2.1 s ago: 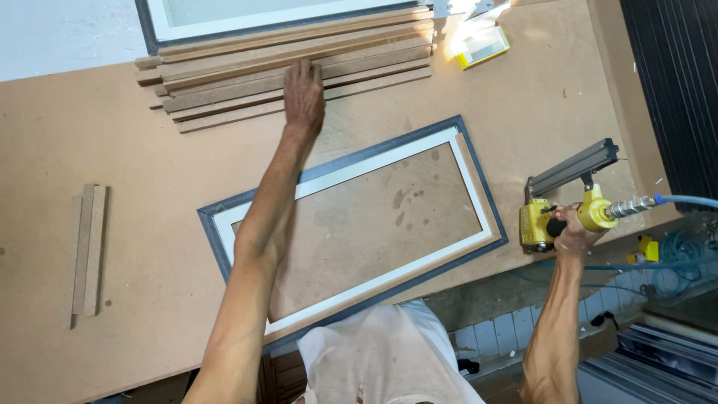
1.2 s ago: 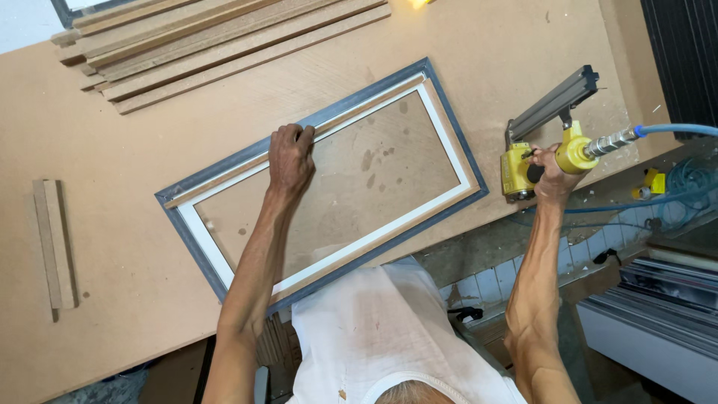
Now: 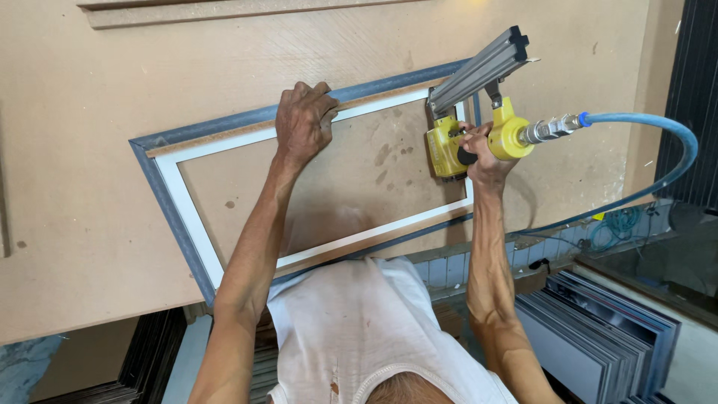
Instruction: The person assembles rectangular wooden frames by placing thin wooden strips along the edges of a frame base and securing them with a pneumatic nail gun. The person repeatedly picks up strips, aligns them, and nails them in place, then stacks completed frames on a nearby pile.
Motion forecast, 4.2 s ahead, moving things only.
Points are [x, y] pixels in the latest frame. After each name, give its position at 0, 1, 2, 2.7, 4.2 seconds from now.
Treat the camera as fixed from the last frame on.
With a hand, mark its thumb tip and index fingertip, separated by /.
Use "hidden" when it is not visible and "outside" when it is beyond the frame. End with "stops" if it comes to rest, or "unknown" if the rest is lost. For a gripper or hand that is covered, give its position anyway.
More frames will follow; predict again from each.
yellow pneumatic nail gun: [477, 118] [409, 134] [314, 157] [322, 165] [299, 167]
long thin wooden strip: [305, 117] [301, 114] [254, 125] [265, 117] [262, 110]
left hand: [334, 113]/[335, 103] [333, 112]/[338, 105] [226, 130]/[227, 125] [237, 122]/[244, 118] [222, 131]/[225, 121]
right hand: [477, 137]/[486, 130] [410, 165]/[416, 154] [319, 182]/[321, 175] [327, 186]/[332, 181] [298, 194]/[300, 189]

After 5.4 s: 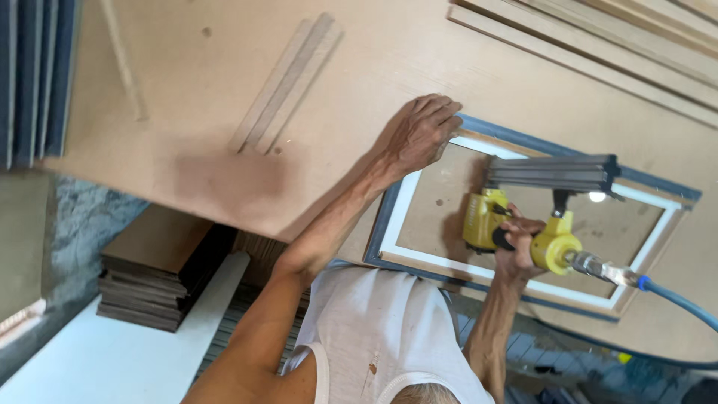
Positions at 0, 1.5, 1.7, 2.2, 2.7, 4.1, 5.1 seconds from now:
yellow pneumatic nail gun: [527, 213] [517, 162] [494, 139] [484, 135] [483, 144] [590, 230] [683, 300]
grey and white glazed frame: [533, 219] [533, 219] [533, 219] [533, 219] [533, 219] [515, 230] [545, 219]
long thin wooden strip: [567, 165] [567, 165] [567, 165] [567, 165] [567, 165] [568, 196] [633, 171]
short wooden strip: [289, 81] [393, 165] [396, 163] [402, 164] [401, 163] [396, 155] [404, 171]
left hand: [443, 127]/[451, 119] [396, 162]/[395, 153] [400, 160]/[397, 153] [404, 163]/[404, 156] [401, 162]/[402, 153] [380, 200]/[371, 188] [430, 259]/[409, 187]
right hand: [519, 231]/[526, 231] [519, 182]/[528, 181] [504, 157]/[511, 162] [503, 154]/[506, 157] [504, 166]/[508, 167] [590, 249]/[600, 241] [577, 266]/[552, 240]

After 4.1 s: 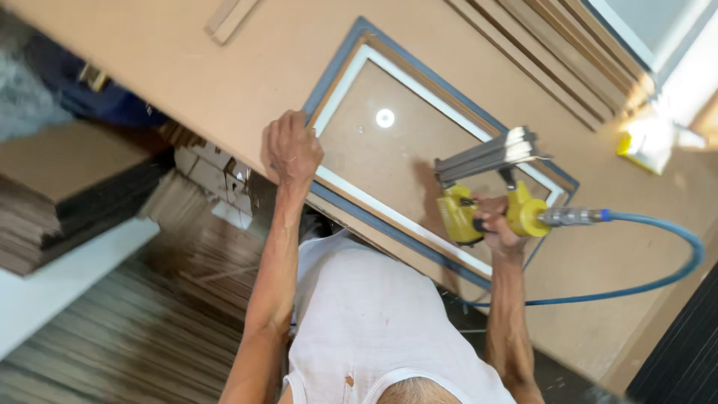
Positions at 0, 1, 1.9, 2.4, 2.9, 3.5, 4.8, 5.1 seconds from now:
yellow pneumatic nail gun: [494, 196] [565, 289] hidden hidden hidden hidden hidden hidden
grey and white glazed frame: [426, 163] [438, 145] hidden hidden hidden hidden hidden hidden
long thin wooden strip: [471, 112] [574, 115] hidden hidden hidden hidden hidden hidden
left hand: [310, 133]/[302, 114] [336, 139]/[332, 78] unknown
right hand: [492, 218]/[500, 208] [482, 249]/[465, 223] unknown

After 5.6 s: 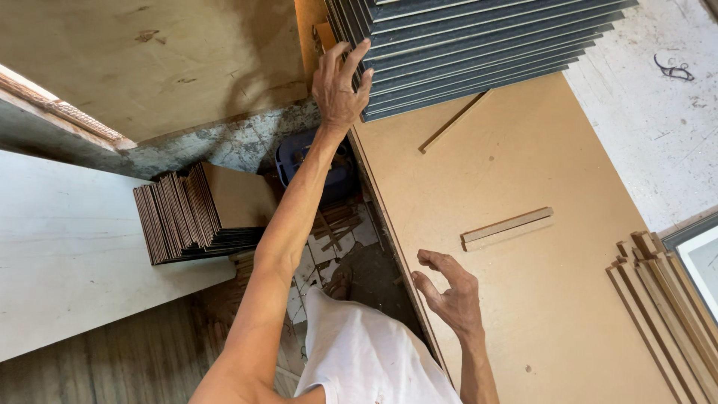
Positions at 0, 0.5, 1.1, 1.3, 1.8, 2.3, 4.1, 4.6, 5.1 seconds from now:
left hand: [375, 66]/[368, 37] [383, 20]/[364, 28] [383, 15]/outside outside outside outside unknown
right hand: [415, 275]/[423, 250] [414, 271]/[420, 250] [416, 274]/[423, 253] [413, 273]/[419, 253] [414, 273]/[417, 255] [413, 274]/[417, 255] [423, 290]/[427, 275] outside/[503, 398] outside

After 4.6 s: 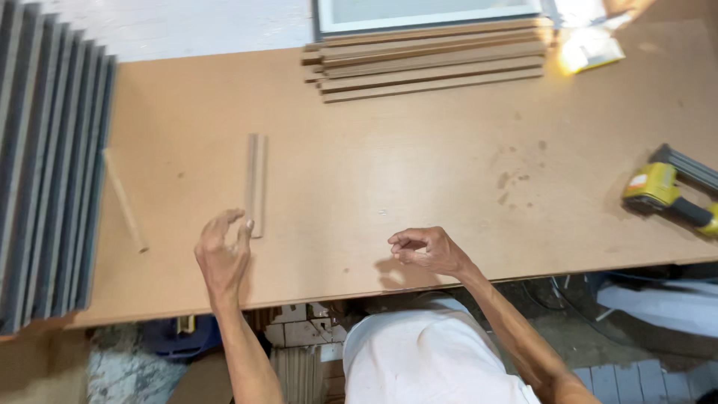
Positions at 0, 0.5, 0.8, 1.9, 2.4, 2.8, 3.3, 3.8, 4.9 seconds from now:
yellow pneumatic nail gun: [675, 193] [675, 193] [675, 193] [675, 193] [675, 193] [675, 193] [675, 193] [675, 193] [646, 162]
grey and white glazed frame: [429, 13] [429, 13] [429, 13] hidden outside [406, 15] [443, 183] [445, 193] [445, 193]
left hand: [244, 222]/[235, 211] [352, 171]/[343, 160] [349, 82]/[341, 69] [444, 112]/[425, 63] [371, 20]/[347, 0] outside [316, 215]/[308, 223] [401, 133]/[397, 121] [432, 126]/[433, 116]
right hand: [398, 255]/[391, 243] [524, 158]/[520, 149] [577, 35]/[571, 33] unknown

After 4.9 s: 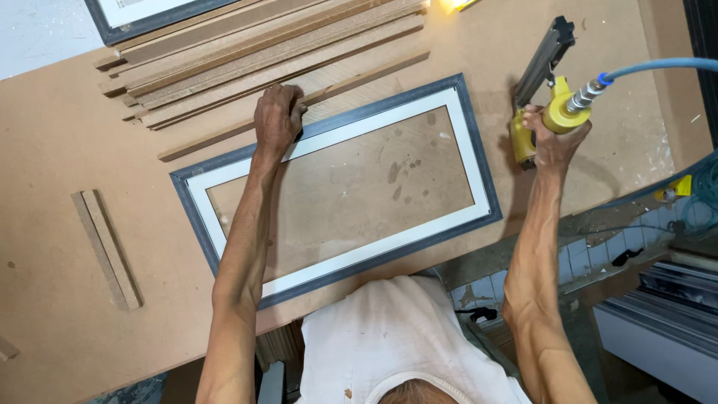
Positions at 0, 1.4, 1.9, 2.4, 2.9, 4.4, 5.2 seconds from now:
yellow pneumatic nail gun: [546, 103] [546, 116] [472, 128] [476, 132] [406, 150] [317, 178] [334, 158]
long thin wooden strip: [296, 105] [321, 139] [315, 143] [316, 145] [320, 140] [314, 136] [306, 134]
short wooden strip: [112, 249] [112, 249] [112, 249] [112, 249] [112, 249] [112, 249] [103, 233]
left hand: [306, 102]/[301, 91] [358, 130]/[357, 123] [361, 129]/[362, 124] [362, 131]/[363, 126] [335, 136]/[336, 132] [258, 156]/[263, 153] [114, 251]/[97, 252]
right hand: [532, 107]/[544, 104] [542, 127]/[556, 117] [475, 139]/[481, 134] [480, 150]/[487, 143] [409, 170]/[412, 163] [318, 196]/[318, 192] [341, 169]/[342, 161]

